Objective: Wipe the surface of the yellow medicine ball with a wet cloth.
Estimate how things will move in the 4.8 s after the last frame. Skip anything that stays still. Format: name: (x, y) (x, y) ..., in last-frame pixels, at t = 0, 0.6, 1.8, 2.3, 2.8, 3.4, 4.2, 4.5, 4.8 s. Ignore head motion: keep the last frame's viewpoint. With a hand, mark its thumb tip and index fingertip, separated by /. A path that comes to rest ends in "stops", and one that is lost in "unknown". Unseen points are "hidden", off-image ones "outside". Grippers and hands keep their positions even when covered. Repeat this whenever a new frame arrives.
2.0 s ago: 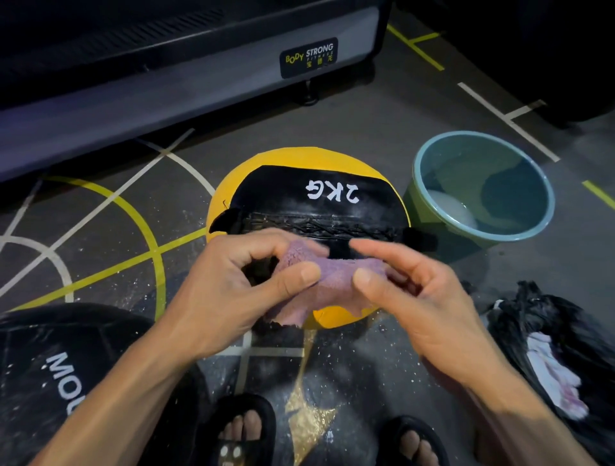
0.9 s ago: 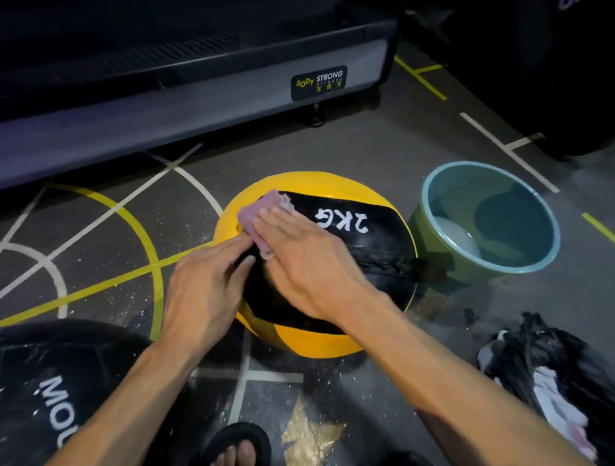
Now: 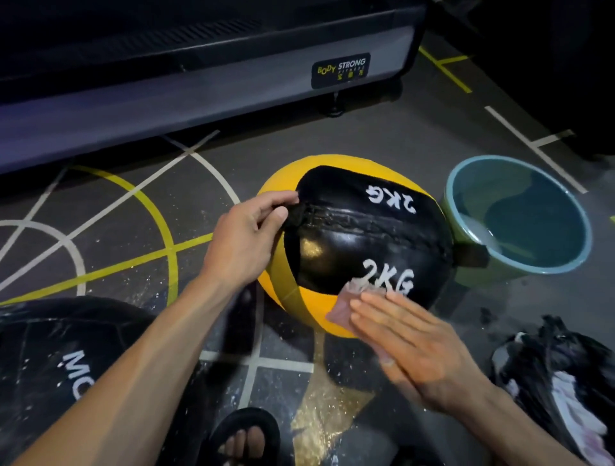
yellow and black 2 kg medicine ball: (354, 245) (348, 198) (328, 155) (323, 153) (317, 155) (315, 153) (295, 158) stops
purple cloth: (354, 306) (387, 151) (352, 226) (320, 258) (402, 107) (365, 247) (400, 110) (363, 217) (356, 127)
left hand: (281, 209)/(299, 195) (330, 189)/(329, 151) (298, 110)/(286, 92) (288, 109)/(277, 92) (285, 112)/(272, 92) (267, 114)/(252, 97) (229, 150)/(212, 127) (233, 158)/(217, 133) (227, 165)/(212, 140)
right hand: (377, 339)/(354, 306) (400, 175)/(390, 149) (367, 217)/(347, 222) (322, 266)/(311, 266) (407, 120)/(401, 89) (377, 247)/(365, 239) (386, 120)/(395, 98) (375, 213)/(367, 204) (351, 153)/(367, 117)

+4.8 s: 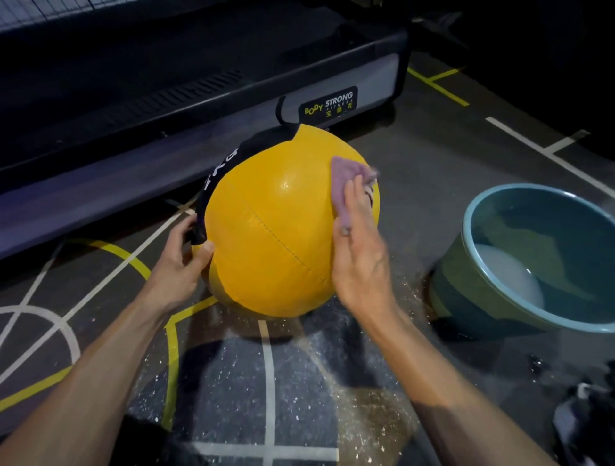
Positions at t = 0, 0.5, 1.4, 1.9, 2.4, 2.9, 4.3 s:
yellow and black 2 kg medicine ball: (288, 219) (275, 231) (223, 257) (201, 268) (170, 272) (156, 281) (156, 274)
purple cloth: (348, 186) (322, 212) (318, 281) (252, 213) (289, 290) (193, 217) (260, 304)
left hand: (211, 239)/(194, 211) (258, 171)/(249, 130) (188, 238)/(153, 203) (162, 254)/(113, 232) (190, 240)/(184, 196) (133, 273)/(114, 229) (131, 256)/(120, 213)
right hand: (346, 216)/(359, 173) (321, 261)/(322, 216) (314, 303)/(307, 278) (258, 256)/(254, 213) (296, 310)/(285, 288) (207, 257)/(198, 220) (247, 321)/(253, 290)

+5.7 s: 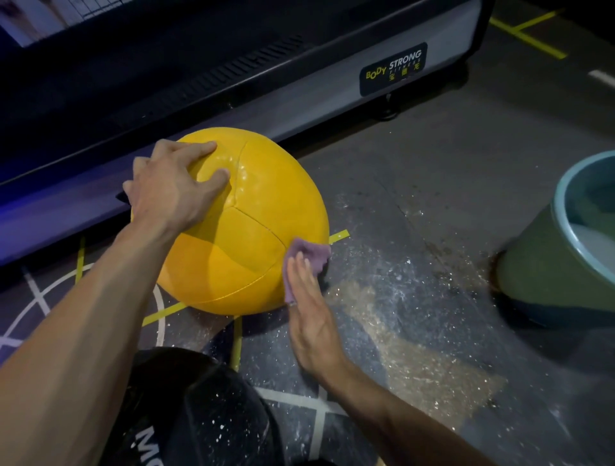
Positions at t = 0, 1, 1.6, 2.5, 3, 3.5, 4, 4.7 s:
yellow and black 2 kg medicine ball: (235, 221) (220, 237) (211, 254) (225, 260) (245, 265) (250, 278) (287, 304) (362, 247)
purple cloth: (306, 262) (309, 276) (317, 219) (303, 184) (315, 175) (328, 199) (405, 272) (458, 313)
left hand: (227, 164)/(209, 138) (177, 203)/(160, 177) (165, 256)/(149, 226) (229, 283)/(225, 249) (259, 308)/(257, 282) (255, 298)/(263, 295) (202, 217)/(202, 243) (315, 207)/(316, 201)
right hand: (296, 298)/(294, 260) (304, 281)/(299, 261) (316, 235)/(309, 215) (294, 213)/(290, 176) (317, 205)/(305, 172) (344, 235)/(329, 202) (415, 305)/(410, 266) (467, 289)/(456, 267)

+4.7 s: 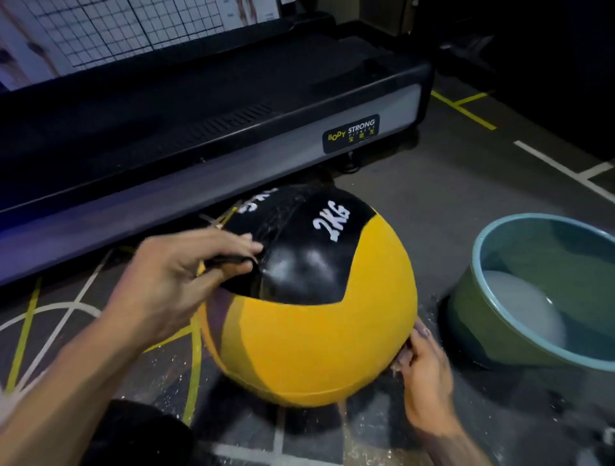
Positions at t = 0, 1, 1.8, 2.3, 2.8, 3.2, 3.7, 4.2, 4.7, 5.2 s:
yellow and black 2 kg medicine ball: (307, 296) (310, 326) (315, 348) (331, 368) (360, 374) (310, 352) (319, 349) (336, 342) (320, 362) (329, 381)
purple cloth: (402, 357) (352, 221) (327, 225) (376, 254) (428, 279) (426, 350) (352, 337) (374, 288) (408, 284) (253, 291)
left hand: (254, 265)/(257, 259) (259, 361)/(264, 361) (278, 408)/(298, 394) (244, 396)/(253, 412) (275, 375)/(269, 336) (236, 383)/(218, 304) (258, 389)/(231, 296) (289, 416)/(263, 303) (282, 421)/(242, 330) (301, 454)/(282, 340)
right hand: (409, 334)/(400, 312) (365, 243)/(342, 225) (332, 238)/(316, 231) (389, 257)/(382, 268) (438, 280)/(412, 268) (436, 378)/(421, 337) (323, 397)/(328, 333) (367, 338)/(364, 283) (408, 310)/(391, 271) (255, 323)/(243, 316)

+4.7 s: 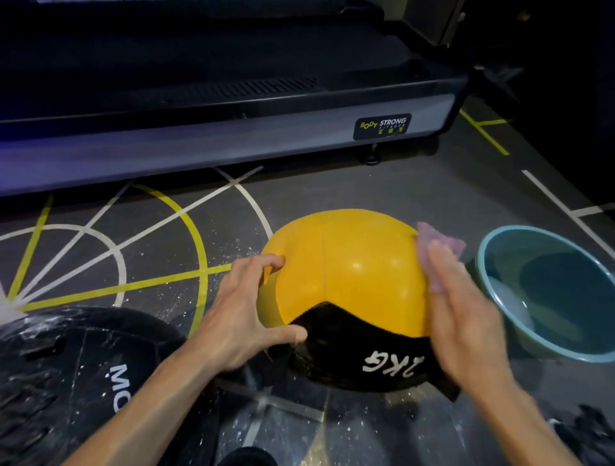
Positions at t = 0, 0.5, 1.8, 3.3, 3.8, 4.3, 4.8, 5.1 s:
yellow and black 2 kg medicine ball: (351, 300) (360, 312) (364, 356) (364, 343) (365, 344) (323, 332) (316, 331) (324, 296)
purple cloth: (437, 250) (303, 231) (306, 249) (334, 252) (433, 266) (414, 301) (394, 272) (412, 294)
left hand: (310, 341)/(286, 262) (330, 361)/(321, 276) (305, 345)/(324, 335) (303, 309)/(285, 255) (298, 297)/(310, 259) (320, 323)/(317, 252) (307, 310)/(307, 253) (318, 261)/(319, 232)
right hand: (433, 270)/(423, 239) (304, 255)/(287, 252) (311, 259)/(288, 261) (345, 275)/(322, 261) (437, 288)/(419, 263) (422, 308)/(408, 289) (405, 287)/(387, 270) (417, 303)/(409, 275)

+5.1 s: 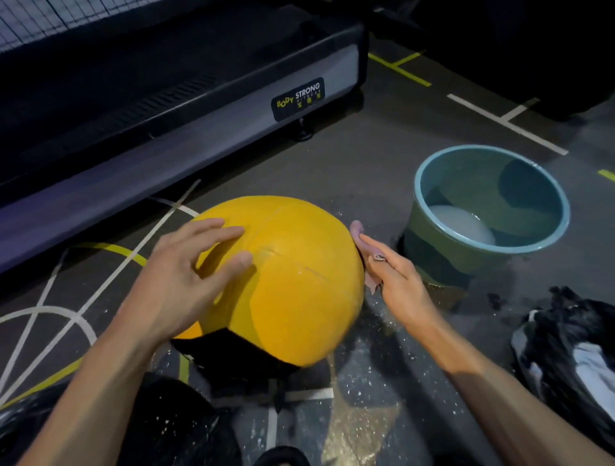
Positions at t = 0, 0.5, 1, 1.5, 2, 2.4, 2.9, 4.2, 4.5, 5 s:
yellow and black 2 kg medicine ball: (267, 286) (266, 270) (256, 265) (226, 267) (189, 274) (191, 275) (147, 271) (155, 255) (159, 256) (211, 207)
purple cloth: (364, 250) (319, 259) (335, 310) (263, 251) (262, 218) (294, 283) (225, 272) (276, 243) (259, 230) (301, 193)
left hand: (244, 256)/(244, 226) (242, 245)/(238, 210) (215, 236)/(215, 203) (203, 237)/(192, 206) (124, 260)/(128, 228) (126, 263)/(134, 231) (150, 250)/(117, 200) (111, 228)/(99, 197) (78, 246)/(56, 217) (162, 202)/(138, 158)
right hand: (371, 257)/(357, 234) (319, 303)/(314, 263) (342, 298)/(327, 287) (265, 302)/(253, 260) (247, 240)/(240, 211) (294, 287)/(291, 272) (223, 295)/(216, 261) (286, 231)/(278, 218) (262, 229)/(256, 210) (299, 183)/(293, 172)

